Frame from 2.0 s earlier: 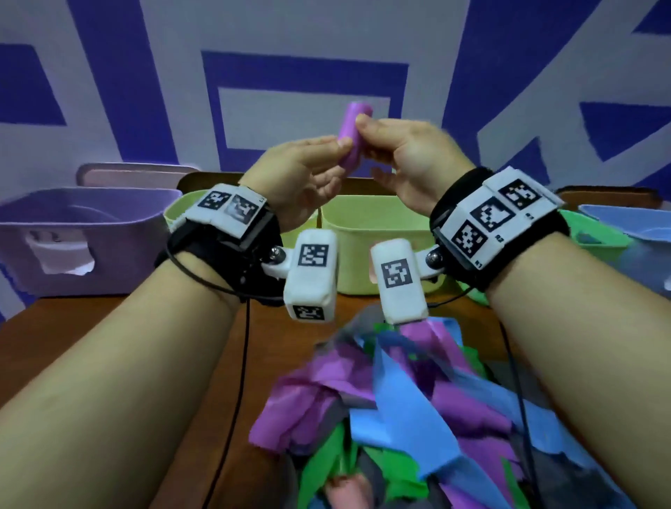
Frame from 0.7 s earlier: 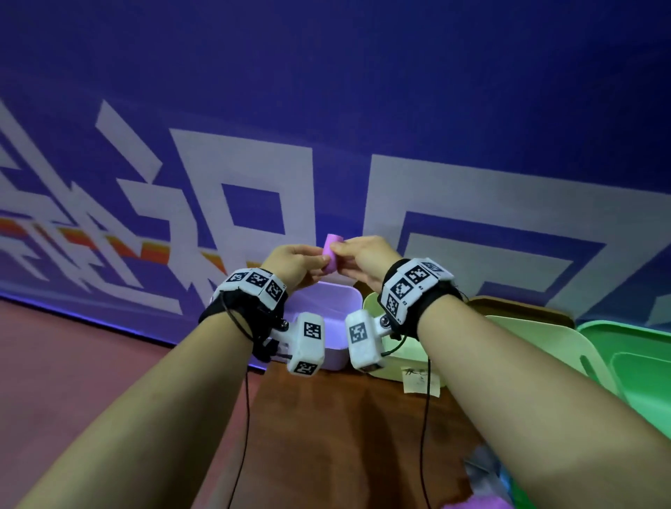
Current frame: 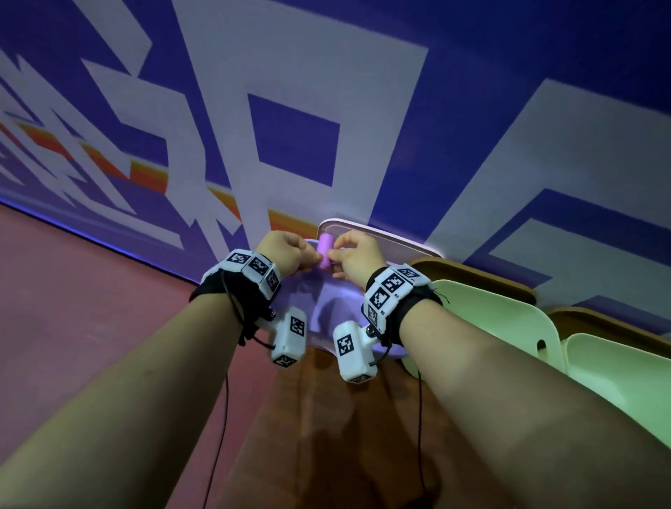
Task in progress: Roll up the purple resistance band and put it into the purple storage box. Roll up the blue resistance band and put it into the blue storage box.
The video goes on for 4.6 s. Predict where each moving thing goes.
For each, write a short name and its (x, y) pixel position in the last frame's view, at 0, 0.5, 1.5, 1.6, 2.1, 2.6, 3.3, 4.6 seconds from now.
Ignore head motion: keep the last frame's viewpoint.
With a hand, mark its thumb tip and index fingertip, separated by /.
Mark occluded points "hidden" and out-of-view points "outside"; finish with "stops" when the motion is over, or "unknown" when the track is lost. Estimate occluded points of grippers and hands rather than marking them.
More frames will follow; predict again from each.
rolled purple resistance band: (324, 251) (313, 275) (302, 290) (301, 290) (299, 290) (299, 290) hidden hidden
left hand: (318, 260)/(314, 261) (286, 247)/(290, 249) (274, 246)/(275, 249) (275, 245)/(276, 248) (271, 240)/(273, 245) (286, 231)/(284, 234) (522, 355)/(527, 368) outside
right hand: (329, 258)/(332, 251) (318, 274)/(315, 276) (309, 293)/(311, 292) (307, 293)/(311, 292) (310, 292)/(305, 292) (330, 266)/(325, 267) (576, 357)/(561, 356) outside

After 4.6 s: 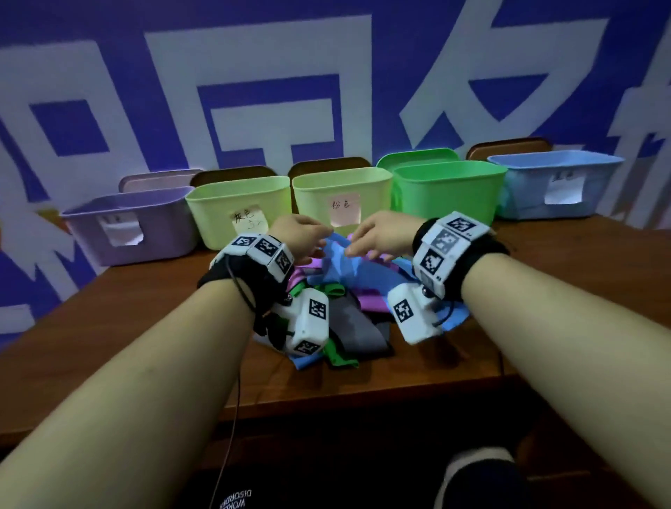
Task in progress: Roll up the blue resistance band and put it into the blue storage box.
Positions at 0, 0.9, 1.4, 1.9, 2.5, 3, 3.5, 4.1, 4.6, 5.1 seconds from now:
blue resistance band: (356, 268) (388, 140) (373, 81) (352, 177) (335, 171) (312, 139) (327, 154) (330, 166) (307, 150) (307, 186)
left hand: (332, 228)/(330, 233) (347, 73)/(347, 67) outside (319, 59)/(322, 72) (348, 165)/(339, 166) (307, 149)/(308, 159) (299, 206)/(293, 210) (274, 217)/(270, 222) (280, 97)/(283, 107) outside
right hand: (347, 253)/(352, 252) (363, 61)/(358, 46) outside (347, 55)/(355, 57) (351, 86)/(350, 89) (355, 38)/(354, 43) (375, 62)/(372, 63) (397, 104)/(392, 104) (313, 48)/(314, 57) outside

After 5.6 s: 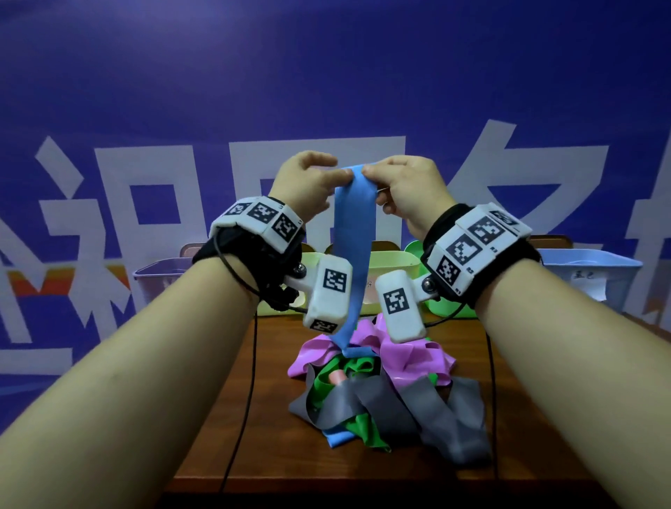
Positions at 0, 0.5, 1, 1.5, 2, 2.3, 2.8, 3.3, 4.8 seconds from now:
blue resistance band: (355, 247) (344, 259) (361, 267) (365, 356) (361, 358) (359, 352) stops
left hand: (349, 173)/(342, 165) (342, 163)/(358, 169) (346, 146)/(353, 154) (365, 248)/(368, 251) (356, 266)/(353, 274) (352, 259)/(352, 268) stops
right hand: (363, 170)/(363, 180) (360, 157)/(352, 171) (370, 146)/(374, 157) (374, 249)/(376, 257) (359, 266)/(359, 271) (354, 266)/(354, 270) stops

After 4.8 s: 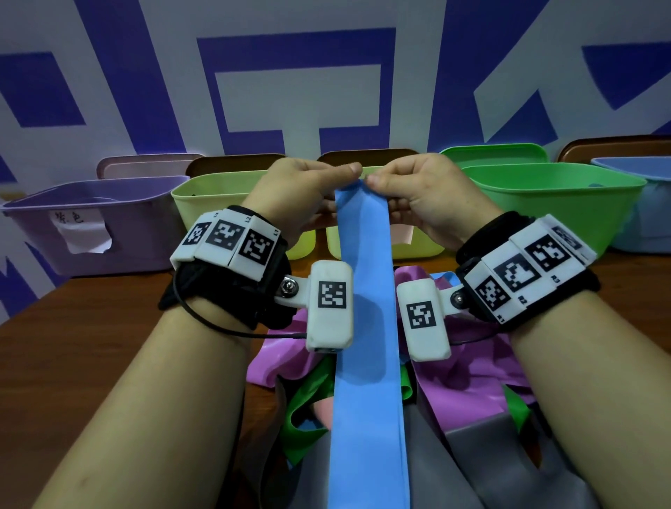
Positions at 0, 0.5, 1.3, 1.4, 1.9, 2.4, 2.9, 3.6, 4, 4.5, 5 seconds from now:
blue resistance band: (371, 341) (375, 343) (370, 342) (370, 342) (367, 327) (360, 296) (349, 261) (345, 244) (354, 226) (356, 224) (353, 217)
left hand: (361, 166)/(360, 182) (358, 184)/(358, 177) (359, 181)/(361, 169) (359, 167)/(359, 172) (350, 175)/(356, 170) (346, 170)/(350, 174) (349, 158)/(353, 174) (347, 152)/(349, 172) (345, 172)/(352, 161) (346, 165)/(352, 154) (345, 156)/(350, 158)
right hand: (362, 176)/(363, 191) (361, 180)/(359, 177) (362, 175)/(359, 177) (365, 176)/(362, 175) (362, 167)/(352, 177) (364, 160)/(355, 158) (362, 177)/(355, 165) (363, 175)/(357, 160) (364, 160)/(356, 169) (366, 145)/(358, 146) (367, 154)/(361, 142)

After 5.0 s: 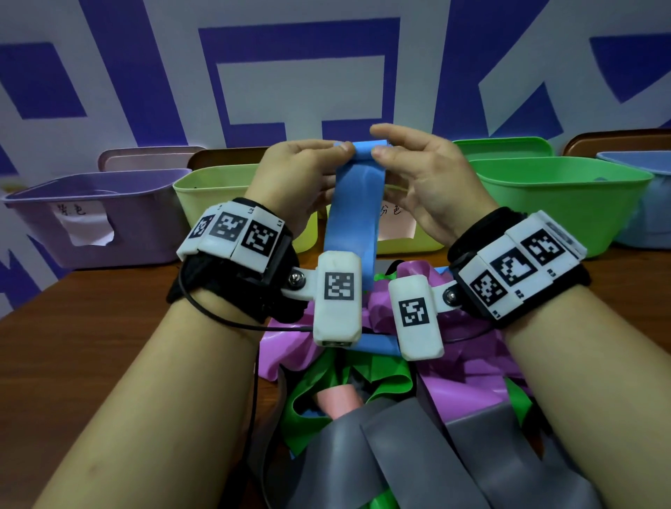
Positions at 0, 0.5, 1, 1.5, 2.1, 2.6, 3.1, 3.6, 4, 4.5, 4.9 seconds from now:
blue resistance band: (356, 210) (366, 195) (369, 189) (371, 189) (370, 182) (368, 172) (366, 171) (368, 168) (372, 158) (369, 154) (371, 134)
left hand: (349, 148)/(354, 150) (353, 137)/(356, 153) (358, 143)/(361, 147) (359, 169)/(361, 146) (357, 171)/(362, 148) (353, 165)/(355, 152) (356, 179)/(362, 149) (361, 154)/(357, 160) (363, 168)/(361, 167) (372, 175)/(373, 179) (383, 151)/(377, 171)
right hand: (371, 146)/(364, 134) (377, 154)/(368, 143) (372, 156)/(369, 145) (372, 142)/(359, 156) (367, 151)/(359, 162) (370, 158)/(365, 149) (370, 158)/(361, 163) (366, 169)/(362, 150) (371, 168)/(375, 153) (372, 165)/(370, 142) (376, 145)/(372, 120)

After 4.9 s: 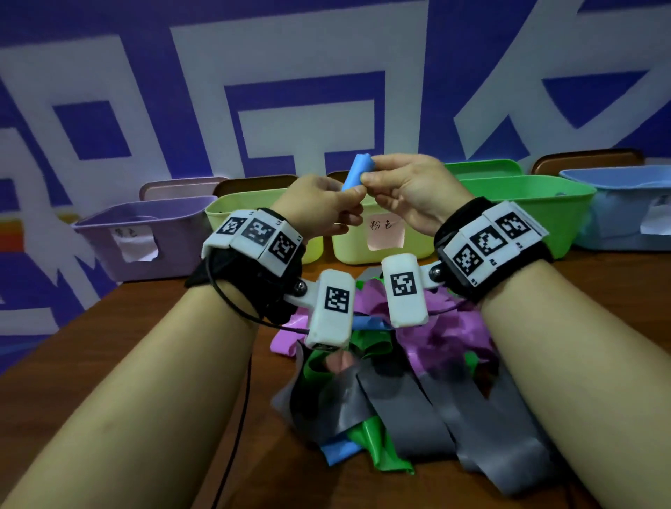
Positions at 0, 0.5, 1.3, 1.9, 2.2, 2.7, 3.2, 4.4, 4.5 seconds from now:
blue resistance band: (358, 172) (453, 60) (460, 102) (608, 94) (593, 144) (581, 198) hidden hidden hidden
left hand: (366, 184)/(363, 198) (471, 86)/(469, 104) (454, 93)/(454, 104) (597, 99)/(603, 100) (587, 136)/(590, 141) (561, 153)/(573, 153) (562, 157)/(569, 159) (550, 139)/(558, 136) (541, 132)/(552, 128)
right hand: (361, 179)/(359, 160) (457, 77)/(454, 65) (465, 101)/(464, 99) (617, 99)/(616, 82) (603, 139)/(591, 144) (583, 188)/(576, 197) (575, 196)/(572, 208) (577, 163)/(576, 171) (574, 152)/(576, 153)

